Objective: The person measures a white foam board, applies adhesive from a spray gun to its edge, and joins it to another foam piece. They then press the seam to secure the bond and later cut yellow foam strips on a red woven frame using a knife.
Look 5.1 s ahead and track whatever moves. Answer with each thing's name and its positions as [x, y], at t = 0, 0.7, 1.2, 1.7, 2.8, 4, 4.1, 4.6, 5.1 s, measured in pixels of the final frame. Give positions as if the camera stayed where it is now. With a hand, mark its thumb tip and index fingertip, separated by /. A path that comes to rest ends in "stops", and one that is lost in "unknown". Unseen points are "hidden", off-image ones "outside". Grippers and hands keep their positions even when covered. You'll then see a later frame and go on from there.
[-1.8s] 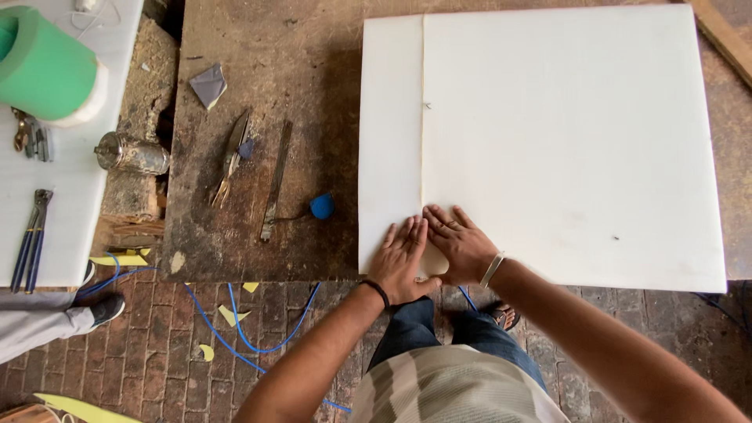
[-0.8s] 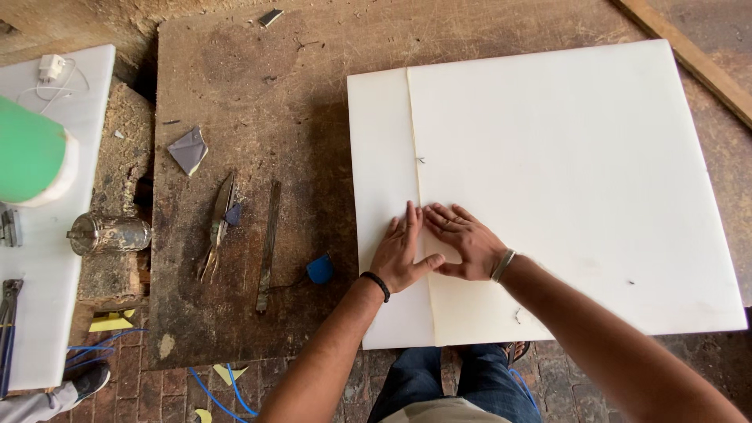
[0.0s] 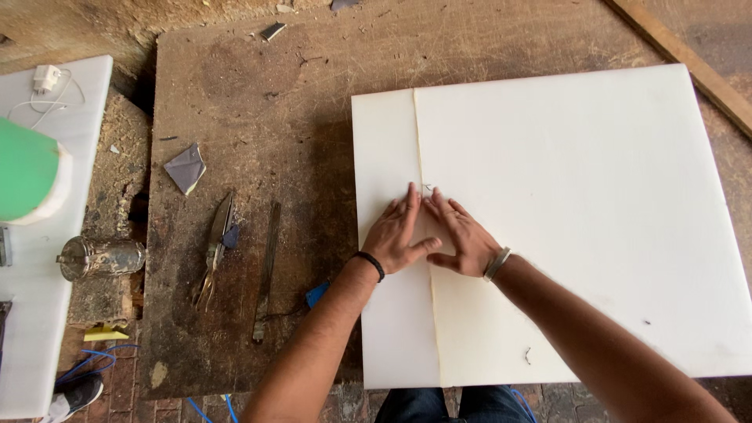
white foam board: [546, 223] [546, 223] [546, 223] [546, 223] [546, 223] [561, 228] [562, 229] [544, 248] [523, 248]
left hand: [437, 241]/[407, 182] [427, 180]/[391, 143] [414, 153]/[381, 117] [418, 136]/[382, 104] [408, 118]/[377, 95] [428, 412]/[406, 361] [425, 409]/[406, 361] [403, 394]/[400, 369] [394, 397]/[394, 372]
right hand: [423, 260]/[435, 187] [416, 204]/[429, 139] [410, 176]/[436, 113] [405, 152]/[418, 97] [430, 211]/[448, 164] [473, 411]/[484, 357] [474, 408]/[486, 360] [421, 382]/[450, 370] [417, 389]/[435, 395]

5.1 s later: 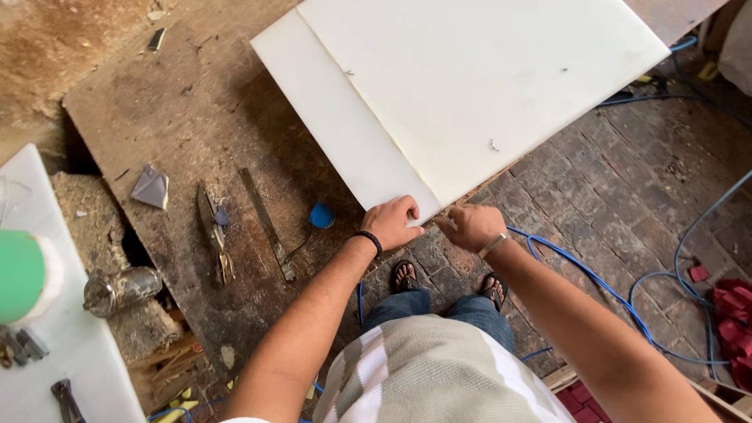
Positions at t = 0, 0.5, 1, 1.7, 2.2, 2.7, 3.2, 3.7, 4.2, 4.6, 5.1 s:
left hand: [422, 233]/[413, 217] [423, 237]/[417, 220] [419, 212]/[422, 205] [420, 270]/[434, 247] [368, 304]/[378, 290] [284, 303]/[302, 285] [274, 294]/[303, 280] [308, 288]/[346, 270] [396, 224]/[423, 213] [428, 171]/[436, 169] [432, 176]/[433, 173]
right hand: [438, 221]/[455, 222] [440, 219]/[456, 231] [504, 196]/[446, 211] [490, 220]/[422, 222] [375, 317]/[349, 255] [271, 286]/[286, 246] [295, 243]/[298, 242] [361, 242]/[341, 235] [442, 199]/[423, 185] [473, 160]/[480, 145] [531, 130]/[525, 154]

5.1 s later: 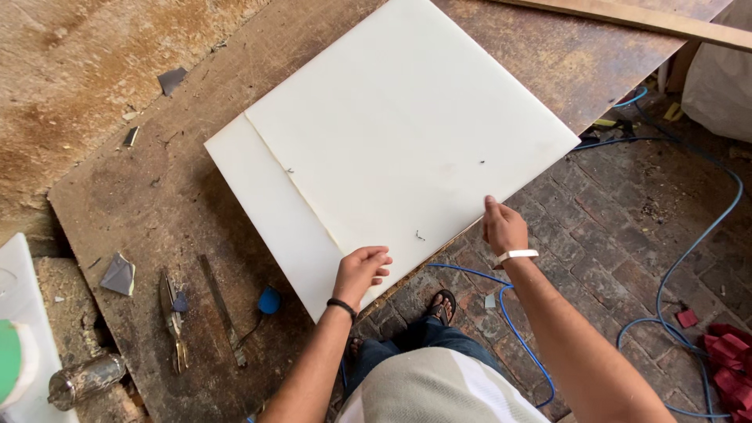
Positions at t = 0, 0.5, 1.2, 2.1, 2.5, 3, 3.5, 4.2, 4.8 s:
white foam board: [394, 150] [407, 145] [408, 158] outside outside outside outside outside outside
left hand: [384, 254]/[388, 249] [422, 229]/[420, 232] [398, 215]/[397, 235] [526, 217]/[511, 239] [666, 363]/[650, 379] outside outside outside outside/[673, 409]
right hand: [485, 201]/[483, 223] [468, 204]/[473, 222] [461, 197]/[474, 206] outside outside outside outside outside outside

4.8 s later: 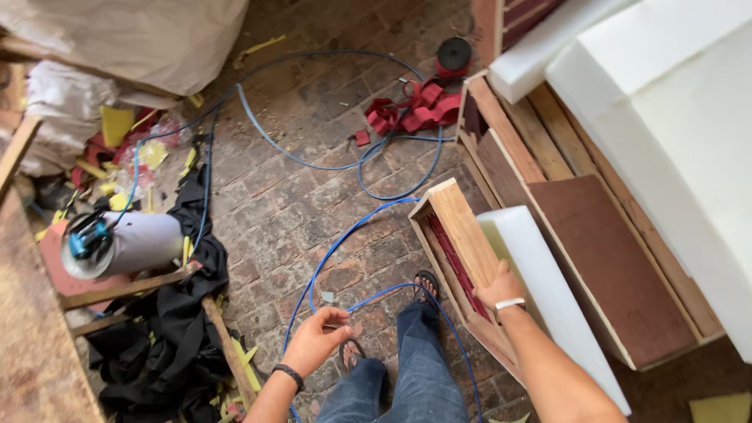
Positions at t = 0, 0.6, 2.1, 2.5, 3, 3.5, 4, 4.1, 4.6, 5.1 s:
wooden frame with red webbing and yellow padding: [476, 282] [233, 334] outside outside stops
left hand: [349, 331]/[346, 318] [262, 403]/[236, 369] outside outside outside outside outside outside outside outside
right hand: [470, 291]/[501, 264] [302, 337]/[271, 296] outside outside outside outside outside outside outside outside

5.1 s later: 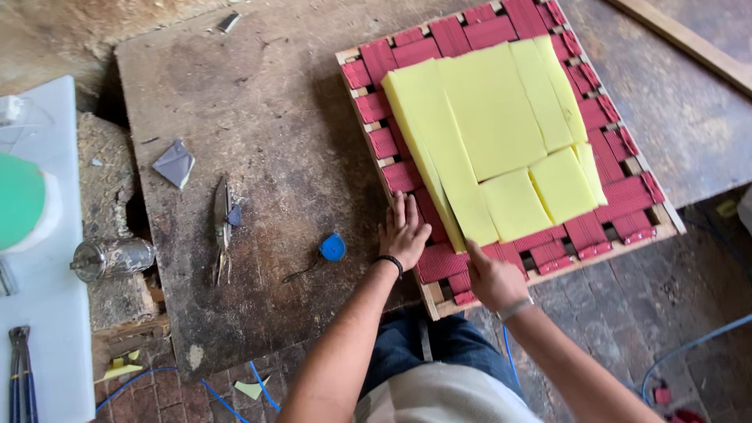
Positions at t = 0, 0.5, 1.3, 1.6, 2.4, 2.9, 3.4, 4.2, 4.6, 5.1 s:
long flat metal blade: [456, 221] [509, 303] [434, 112] [434, 114] [435, 118] [416, 104] [408, 104] [472, 211] [495, 262] [494, 302]
yellow foam strip: [417, 165] [406, 173] [392, 164] [409, 149] [390, 116] [320, 66] [396, 190] [404, 199] [400, 194] [427, 211]
left hand: [430, 223]/[410, 191] [439, 217]/[411, 191] [410, 173]/[390, 162] [414, 164]/[404, 139] [394, 125]/[392, 97] [339, 71]/[326, 67] [407, 198]/[392, 192] [404, 203]/[397, 194] [404, 201]/[396, 192] [427, 231]/[419, 218]
right hand: [469, 263]/[467, 239] [523, 380]/[530, 349] [449, 164]/[450, 143] [449, 163]/[450, 145] [451, 168]/[450, 150] [436, 143]/[436, 129] [427, 141]/[425, 125] [489, 240]/[482, 219] [511, 298]/[504, 270] [508, 346]/[506, 318]

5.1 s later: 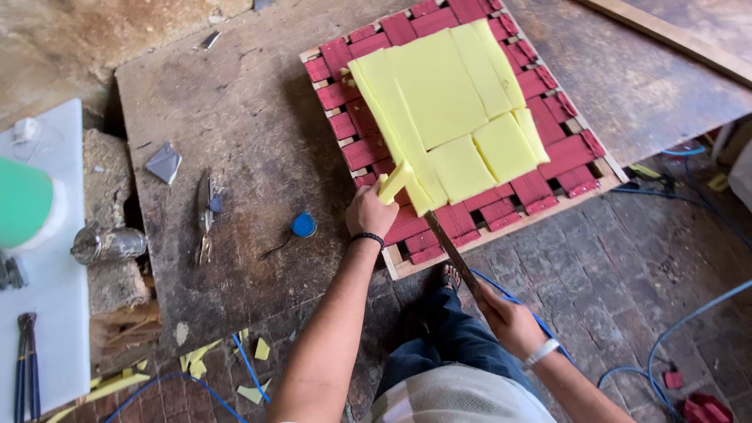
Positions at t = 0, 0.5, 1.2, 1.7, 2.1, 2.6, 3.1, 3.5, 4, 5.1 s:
long flat metal blade: [456, 258] [479, 284] [614, 318] [607, 195] [479, 185] [474, 184] [506, 168] [530, 161] [548, 168] [549, 136]
yellow foam strip: [392, 183] [390, 186] outside hidden hidden hidden hidden hidden hidden hidden
yellow foam strip: [385, 135] [376, 146] outside hidden hidden hidden hidden hidden hidden hidden
short yellow foam offcut: hidden hidden hidden hidden hidden hidden [471, 199] [471, 199] [474, 212] [429, 217]
left hand: [392, 200]/[385, 190] [400, 204]/[385, 203] outside/[731, 215] [505, 227]/[502, 227] [479, 231]/[479, 230] [476, 234]/[472, 236] [474, 234]/[471, 235] [473, 238]/[468, 239] [479, 223]/[460, 215] [429, 222]/[425, 215]
right hand: [476, 301]/[473, 276] [515, 345]/[510, 317] [614, 346]/[613, 331] [631, 257]/[625, 254] [535, 171]/[532, 169] [519, 167]/[513, 165] [537, 153]/[531, 154] [561, 145]/[550, 146] [581, 157]/[574, 160] [608, 164]/[606, 155]

